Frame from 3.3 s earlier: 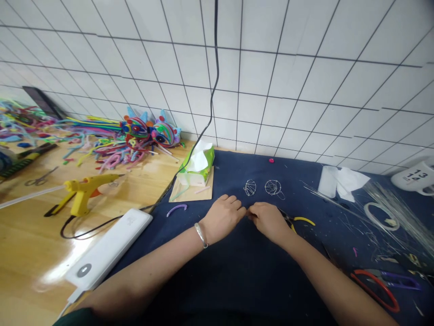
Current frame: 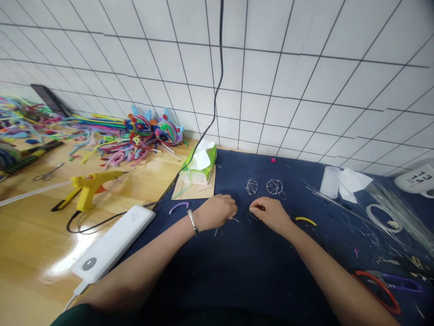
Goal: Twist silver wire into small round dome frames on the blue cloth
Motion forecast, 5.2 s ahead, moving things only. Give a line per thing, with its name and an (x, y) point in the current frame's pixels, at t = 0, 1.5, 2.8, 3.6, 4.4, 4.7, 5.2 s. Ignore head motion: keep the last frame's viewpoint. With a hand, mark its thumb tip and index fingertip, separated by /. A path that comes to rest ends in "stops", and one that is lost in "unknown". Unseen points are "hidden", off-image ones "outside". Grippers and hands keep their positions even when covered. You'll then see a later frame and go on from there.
left hand: (232, 214)/(231, 217) (243, 206)/(244, 209) (249, 209)/(248, 210) (237, 203)/(236, 206) (229, 217)/(228, 217) (231, 213)/(232, 213) (242, 206)/(243, 209)
right hand: (253, 209)/(252, 211) (255, 210)/(252, 210) (252, 207)/(253, 207) (253, 210)/(251, 211) (249, 213)/(243, 212) (245, 217)/(238, 217) (241, 218)/(237, 215)

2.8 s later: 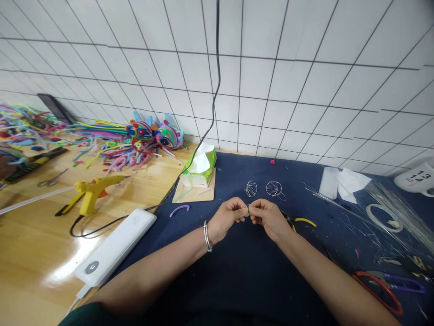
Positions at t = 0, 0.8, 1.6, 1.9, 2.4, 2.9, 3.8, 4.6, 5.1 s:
left hand: (248, 210)/(247, 211) (236, 205)/(235, 208) (229, 219)/(227, 219) (230, 215)/(231, 215) (240, 208)/(242, 211) (240, 209)/(245, 211) (239, 207)/(243, 209) (244, 212)/(244, 212) (246, 210)/(244, 213)
right hand: (251, 208)/(251, 209) (252, 211)/(250, 213) (248, 214)/(242, 214) (244, 219)/(237, 218) (240, 220)/(236, 217) (250, 215)/(246, 216) (249, 213)/(246, 213) (249, 212)/(249, 211) (250, 210)/(251, 212)

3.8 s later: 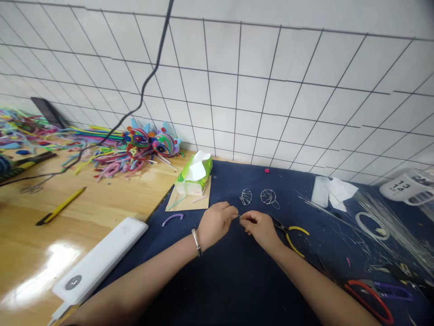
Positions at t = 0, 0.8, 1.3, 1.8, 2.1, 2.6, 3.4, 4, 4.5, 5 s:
small silver wire dome frame: (242, 224) (241, 223) (241, 221) (240, 221) (241, 219) (243, 229) (238, 232) (240, 230) stops
left hand: (233, 215)/(237, 218) (239, 220)/(238, 221) (241, 218)/(238, 221) (241, 217)/(239, 220) (238, 215)/(240, 216) (225, 226)/(222, 225) (221, 221)/(220, 224) (231, 226)/(233, 231) (228, 221)/(228, 225) (234, 226)/(232, 230)
right hand: (243, 222)/(241, 221) (243, 220)/(243, 219) (244, 218)/(245, 220) (245, 218)/(245, 220) (246, 218)/(245, 218) (246, 229)/(245, 229) (239, 230)/(237, 232) (239, 227)/(236, 229) (244, 223)/(241, 225) (246, 226)/(244, 232)

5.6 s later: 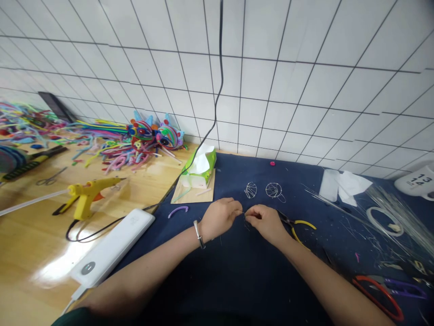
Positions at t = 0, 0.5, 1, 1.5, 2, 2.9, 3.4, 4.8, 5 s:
left hand: (238, 211)/(240, 215) (245, 213)/(245, 214) (246, 212)/(244, 214) (246, 211)/(245, 215) (240, 211)/(242, 212) (223, 216)/(221, 217) (234, 221)/(233, 222) (236, 217)/(238, 219) (238, 214)/(238, 217)

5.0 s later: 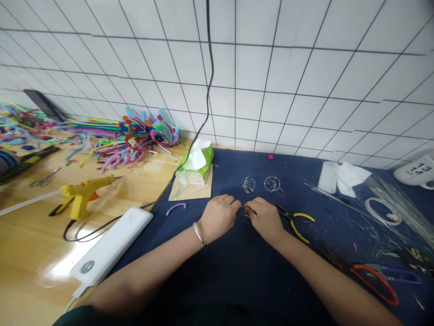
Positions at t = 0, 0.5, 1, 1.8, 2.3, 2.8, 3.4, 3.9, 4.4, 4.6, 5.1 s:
left hand: (236, 209)/(236, 211) (240, 205)/(242, 208) (244, 206)/(244, 207) (245, 205)/(245, 208) (246, 208)/(242, 210) (244, 206)/(243, 208) (246, 207)/(244, 210) (245, 207)/(243, 209) (244, 204)/(243, 205) (243, 205)/(245, 204) (241, 212)/(243, 217)
right hand: (250, 208)/(245, 209) (250, 204)/(247, 205) (250, 203)/(248, 204) (251, 204)/(248, 206) (250, 206)/(247, 208) (249, 204)/(246, 204) (250, 205)/(246, 206) (250, 208)/(245, 209) (273, 213)/(273, 206) (284, 226)/(285, 209) (294, 222)/(290, 211)

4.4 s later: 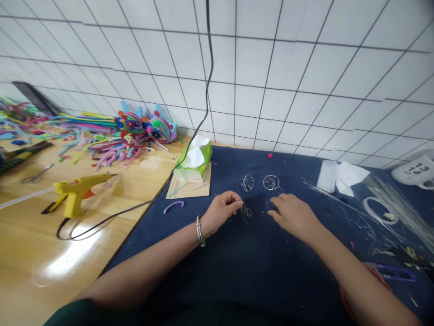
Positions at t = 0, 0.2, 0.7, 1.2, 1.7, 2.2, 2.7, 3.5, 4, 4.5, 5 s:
yellow-handled pliers: (289, 217) (288, 216) (290, 215) (287, 222) (276, 212) (272, 214) (272, 214) (271, 219) (273, 224) (273, 218) (271, 220)
left hand: (243, 203)/(242, 204) (242, 204)/(244, 203) (240, 211)/(242, 216) (244, 207)/(243, 211) (253, 201)/(251, 205) (253, 201)/(251, 206) (253, 203)/(251, 207) (250, 205)/(252, 212) (253, 212)/(256, 217) (249, 205)/(249, 209) (252, 207)/(251, 210)
right hand: (272, 212)/(272, 205) (282, 225)/(284, 208) (292, 222)/(289, 210) (281, 225)/(282, 216) (275, 220)/(276, 210) (274, 220)/(273, 211) (277, 219)/(273, 212) (274, 223)/(271, 217) (275, 227)/(272, 223) (275, 222)/(273, 215) (276, 223)/(271, 216)

